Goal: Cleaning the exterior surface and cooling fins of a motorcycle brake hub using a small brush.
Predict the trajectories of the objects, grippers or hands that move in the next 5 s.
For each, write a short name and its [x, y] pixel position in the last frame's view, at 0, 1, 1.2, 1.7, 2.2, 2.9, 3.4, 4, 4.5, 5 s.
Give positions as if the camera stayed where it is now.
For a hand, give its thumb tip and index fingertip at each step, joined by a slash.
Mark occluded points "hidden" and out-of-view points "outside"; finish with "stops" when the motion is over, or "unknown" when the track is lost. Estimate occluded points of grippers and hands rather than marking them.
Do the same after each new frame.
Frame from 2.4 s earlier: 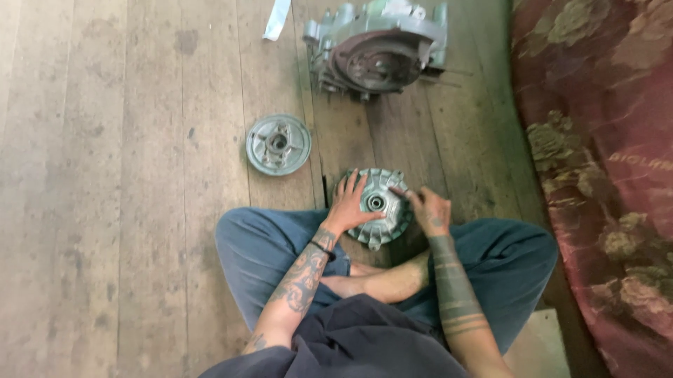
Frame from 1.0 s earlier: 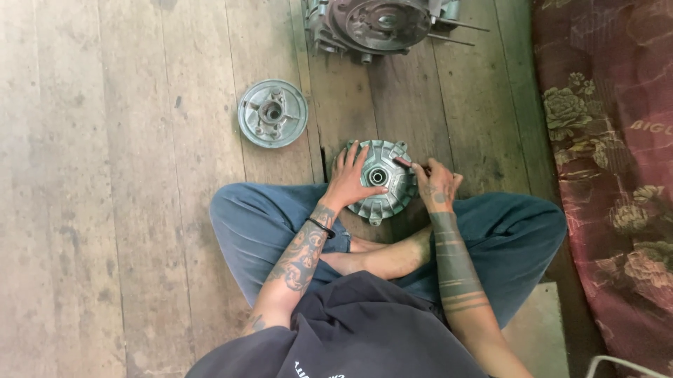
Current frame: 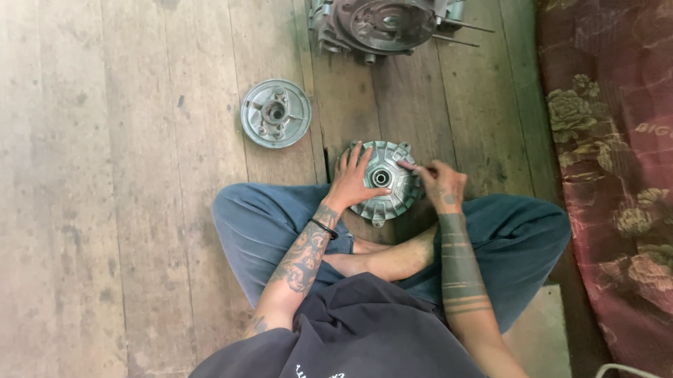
small red-handled brush: [414, 168] [399, 174] [396, 178] [399, 172] [400, 174] [408, 170] [401, 177] [403, 175] [395, 183] [406, 175]
right hand: [414, 171]/[426, 173] [400, 176]/[410, 176] [399, 175]/[409, 175] [401, 172]/[411, 171] [401, 174]/[410, 175] [408, 171]/[415, 173] [403, 176]/[412, 178] [401, 175]/[414, 176] [393, 182]/[407, 182] [406, 173]/[419, 176]

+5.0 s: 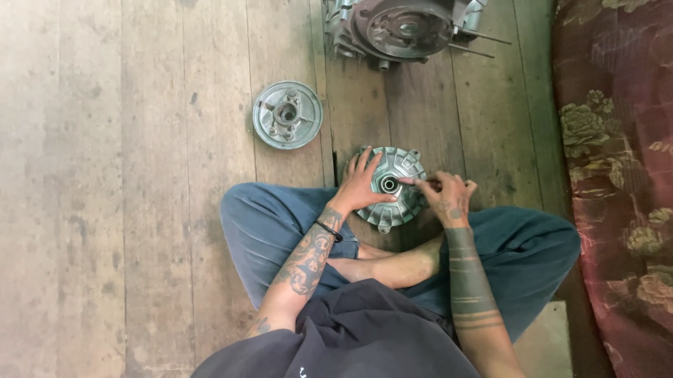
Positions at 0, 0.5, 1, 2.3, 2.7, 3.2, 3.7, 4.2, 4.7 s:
right hand: [415, 180]/[428, 184] [405, 189]/[418, 191] [416, 179]/[430, 182] [411, 178]/[426, 180] [408, 181]/[423, 182] [414, 177]/[427, 178] [408, 183]/[423, 184] [414, 180]/[428, 183] [404, 186]/[418, 184]

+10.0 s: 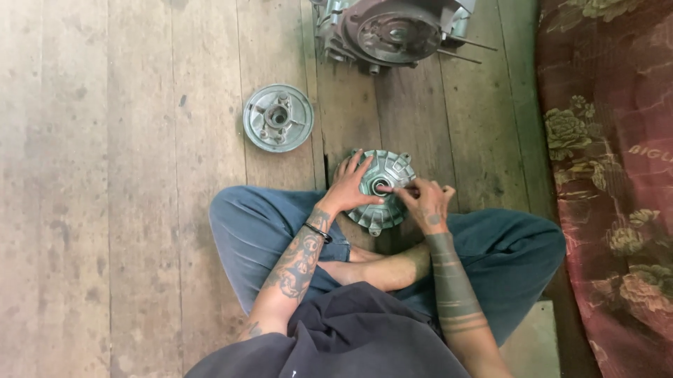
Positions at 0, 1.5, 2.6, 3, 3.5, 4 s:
small red-handled brush: [395, 190] [412, 185] [418, 178] [408, 185] stops
right hand: [395, 189]/[409, 190] [412, 185]/[423, 190] [417, 178]/[435, 183] [410, 182]/[432, 179] stops

